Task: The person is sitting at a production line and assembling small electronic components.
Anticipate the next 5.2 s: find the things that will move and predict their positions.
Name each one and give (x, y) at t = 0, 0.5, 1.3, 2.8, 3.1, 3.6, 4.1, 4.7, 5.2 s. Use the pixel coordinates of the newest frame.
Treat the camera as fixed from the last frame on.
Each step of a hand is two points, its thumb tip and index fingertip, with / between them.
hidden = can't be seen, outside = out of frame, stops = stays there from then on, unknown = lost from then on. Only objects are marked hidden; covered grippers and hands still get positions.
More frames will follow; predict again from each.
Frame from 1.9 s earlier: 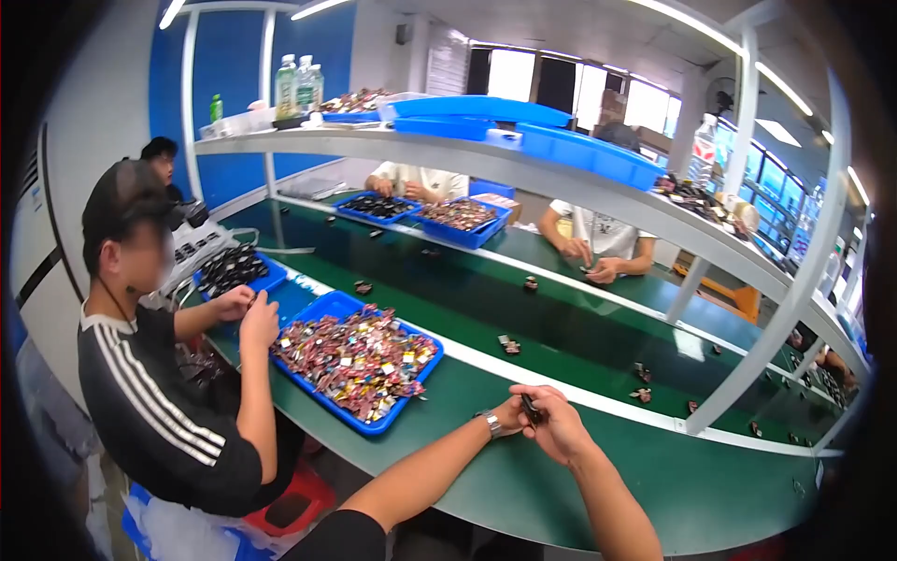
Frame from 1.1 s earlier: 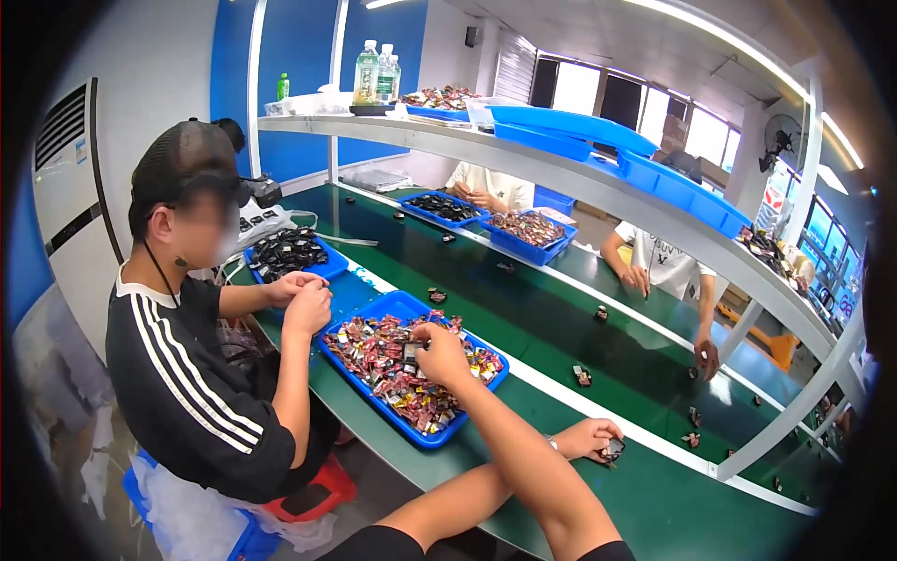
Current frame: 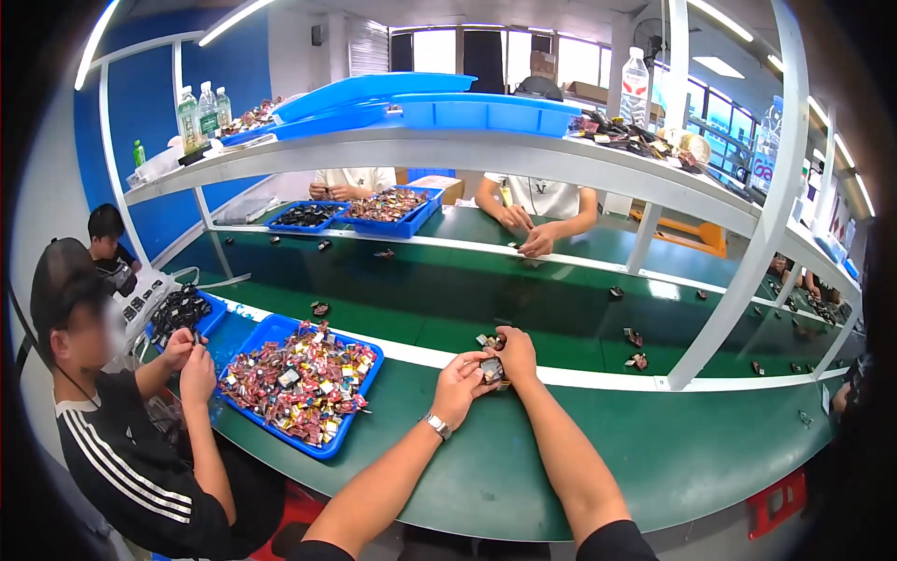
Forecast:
black housing with wired circuit: (492, 342) (517, 382) (518, 376) (510, 376) (511, 377) (509, 379) (504, 377) (508, 384) (501, 386)
left hand: (480, 369)/(485, 355) (472, 365)/(476, 351) (488, 383)/(497, 369) (485, 383)/(491, 373) (484, 383)/(490, 372) (485, 385)/(489, 373) (480, 384)/(483, 372) (491, 381)/(497, 369) (492, 383)/(497, 371)
right hand: (485, 350)/(499, 333) (515, 394)/(521, 367) (503, 395)/(504, 386) (494, 393)/(493, 385) (497, 393)/(495, 385) (495, 394)/(492, 386) (494, 393)/(493, 383) (506, 385)/(506, 377) (503, 387)/(505, 378)

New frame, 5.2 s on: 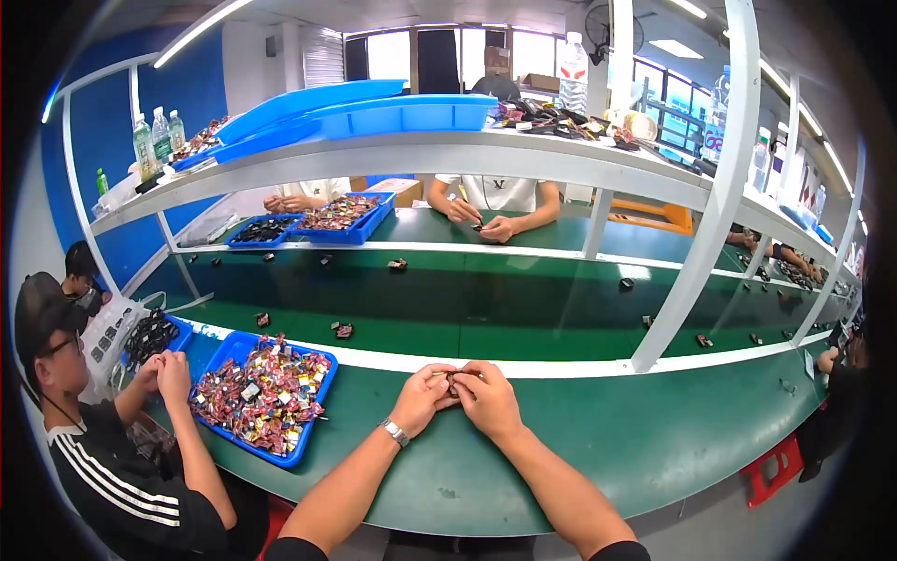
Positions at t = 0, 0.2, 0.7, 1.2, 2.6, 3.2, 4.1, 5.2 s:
left hand: (448, 382)/(453, 369) (447, 381)/(452, 370) (448, 379)/(452, 372) (439, 378)/(445, 369) (452, 388)/(462, 372) (454, 391)/(459, 372) (456, 398)/(465, 378) (454, 391)/(463, 379)
right hand: (458, 385)/(458, 376) (458, 385)/(458, 378) (457, 387)/(459, 379) (446, 393)/(451, 380) (461, 395)/(464, 382) (465, 394)/(461, 385) stops

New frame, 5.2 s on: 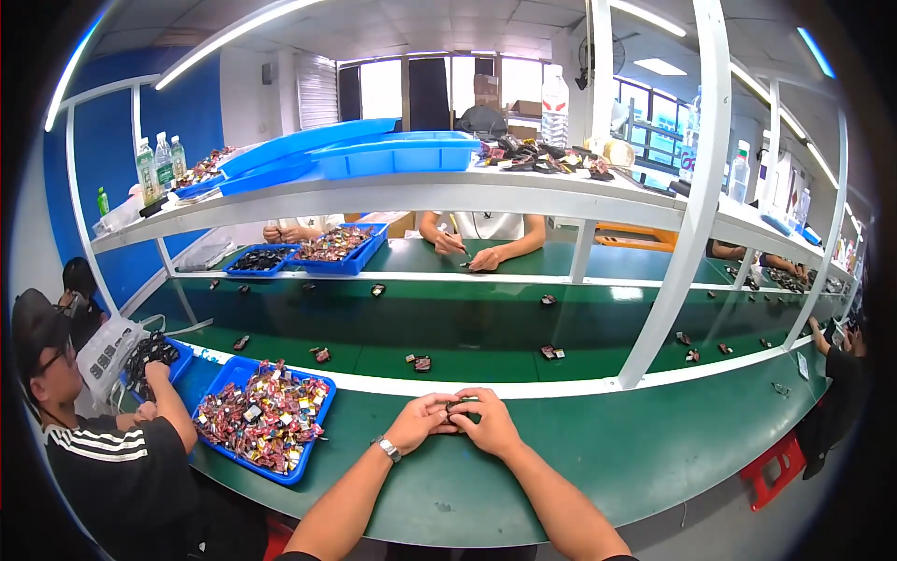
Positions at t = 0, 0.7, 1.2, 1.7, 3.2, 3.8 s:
black plastic housing shell: (454, 410) (462, 407) (454, 406) (451, 407) (498, 348) (559, 350)
black housing with wired circuit: (455, 410) (463, 407) (456, 406) (451, 407) (498, 348) (559, 350)
black housing with wired circuit: (421, 363) (421, 363) (421, 363) (421, 363) (421, 363) (437, 418)
right hand: (456, 419)/(454, 412) (453, 420)/(450, 413) (454, 416)/(453, 408) (454, 413)/(455, 407) (471, 372)/(494, 361) (467, 421)/(460, 397)

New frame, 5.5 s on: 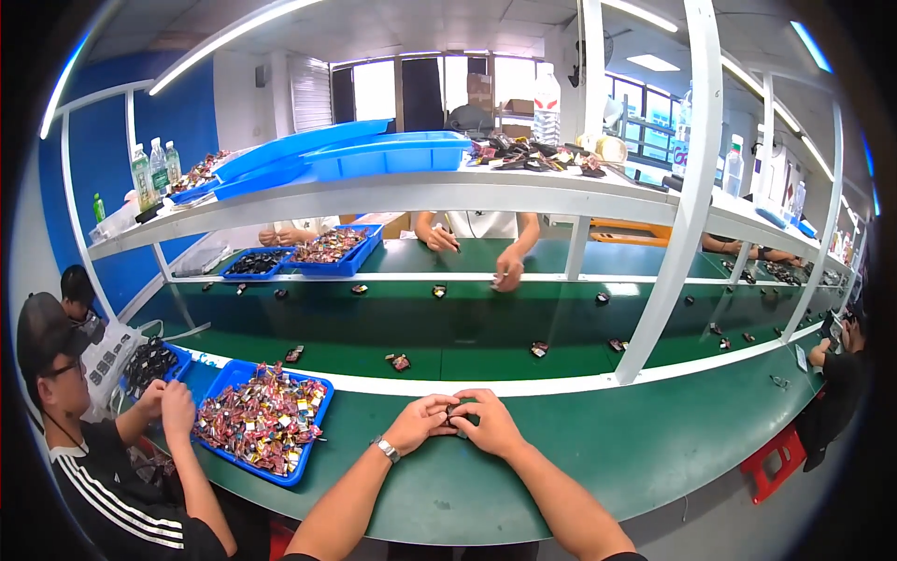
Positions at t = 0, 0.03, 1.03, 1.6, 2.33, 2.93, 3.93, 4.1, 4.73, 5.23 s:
black housing with wired circuit: (454, 414) (454, 414) (453, 415) (457, 413) (448, 410) (449, 414) (510, 357) (515, 356) (534, 355) (534, 355)
black housing with wired circuit: (398, 362) (398, 362) (398, 362) (398, 362) (398, 362) (398, 362) (398, 362) (398, 362) (437, 418) (429, 416)
left hand: (446, 414)/(456, 402) (445, 414)/(456, 401) (441, 414)/(451, 404) (442, 411)/(451, 399) (445, 410)/(452, 399) (444, 411)/(453, 399) (446, 407)/(451, 395) (439, 405)/(445, 398) (434, 402)/(451, 407) (458, 406)/(470, 388)
right hand: (456, 421)/(454, 416) (457, 421)/(454, 416) (450, 422)/(447, 413) (450, 418)/(447, 410) (454, 416)/(452, 409) (458, 416)/(454, 411) (515, 351)/(519, 345) (487, 355)/(496, 340) (450, 432)/(447, 392) (473, 411)/(461, 397)

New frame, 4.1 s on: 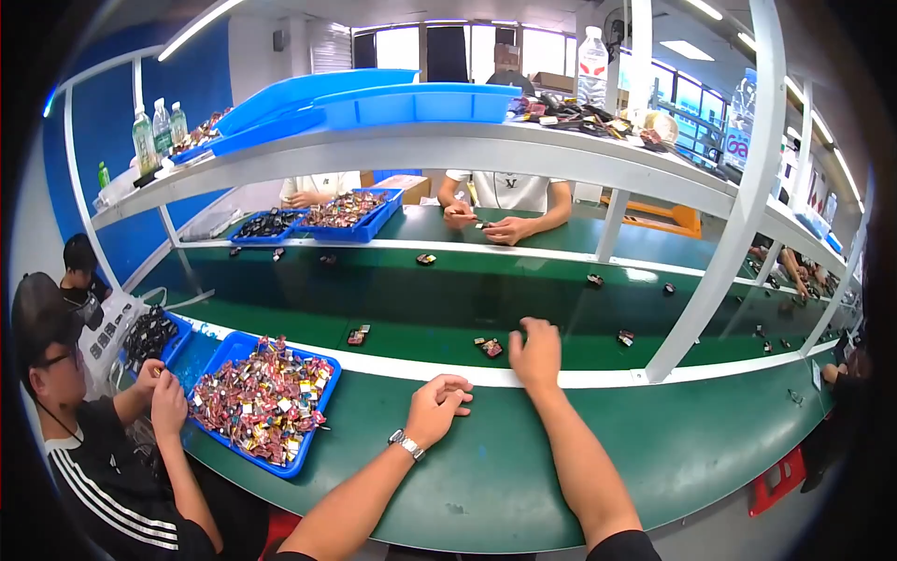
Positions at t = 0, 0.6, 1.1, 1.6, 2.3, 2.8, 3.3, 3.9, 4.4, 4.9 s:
black housing with wired circuit: (546, 343) (569, 345) stops
black housing with wired circuit: (489, 346) (466, 408) (493, 384) (473, 402) (474, 405) (468, 401) stops
left hand: (460, 392)/(467, 384) (455, 388)/(473, 394) (481, 394)/(495, 375) (469, 404)/(476, 390) (465, 409)/(478, 394) (462, 400)/(473, 391) (461, 401)/(469, 391) stops
right hand: (515, 339)/(526, 323) (471, 424)/(471, 380) (497, 401)/(486, 385) (478, 412)/(475, 404) (477, 419)/(476, 413) (473, 410)/(471, 404) (469, 410)/(467, 401) (468, 408)/(464, 398) (467, 407)/(464, 394) (471, 405)/(472, 396)

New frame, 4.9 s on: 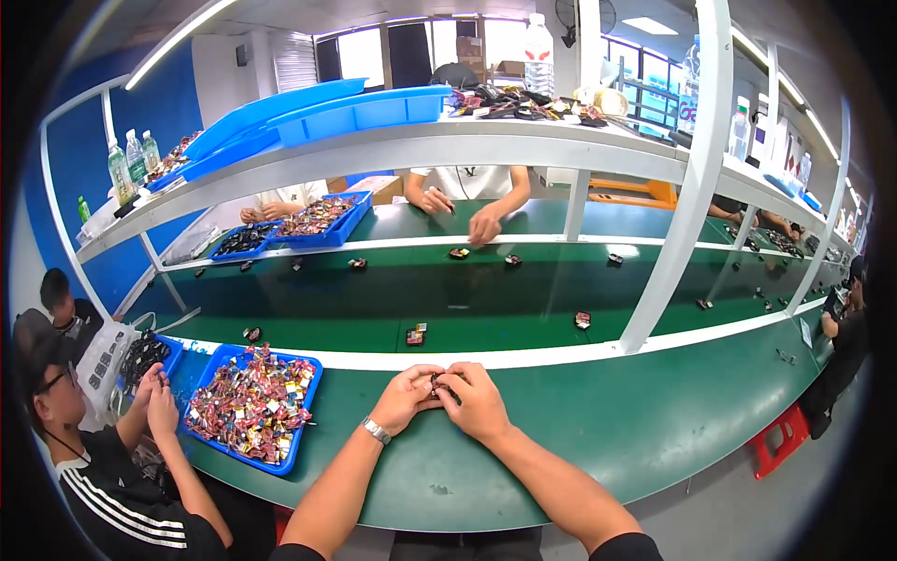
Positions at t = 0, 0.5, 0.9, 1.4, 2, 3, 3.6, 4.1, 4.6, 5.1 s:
black housing with wired circuit: (436, 386) (437, 385) (438, 386) (440, 385) (445, 388) (536, 325) stops
black housing with wired circuit: (416, 334) (416, 334) (416, 334) (416, 334) (416, 334) (457, 330) (423, 399) (446, 388) (445, 388) (453, 391)
left hand: (433, 381)/(441, 371) (433, 381)/(441, 370) (433, 381)/(440, 371) (432, 382)/(441, 373) (435, 382)/(439, 374) (433, 371)/(434, 365) (441, 387)/(455, 378) (444, 385)/(454, 368) (440, 385)/(447, 374) (446, 399)/(452, 374)
right hand: (443, 390)/(443, 382) (442, 387)/(444, 381) (443, 388)/(444, 382) (444, 389)/(446, 384) (446, 384)/(447, 375) (461, 339)/(488, 321) (456, 407)/(447, 375) (461, 382)/(458, 369) (456, 394)/(454, 388) (455, 394)/(454, 389)

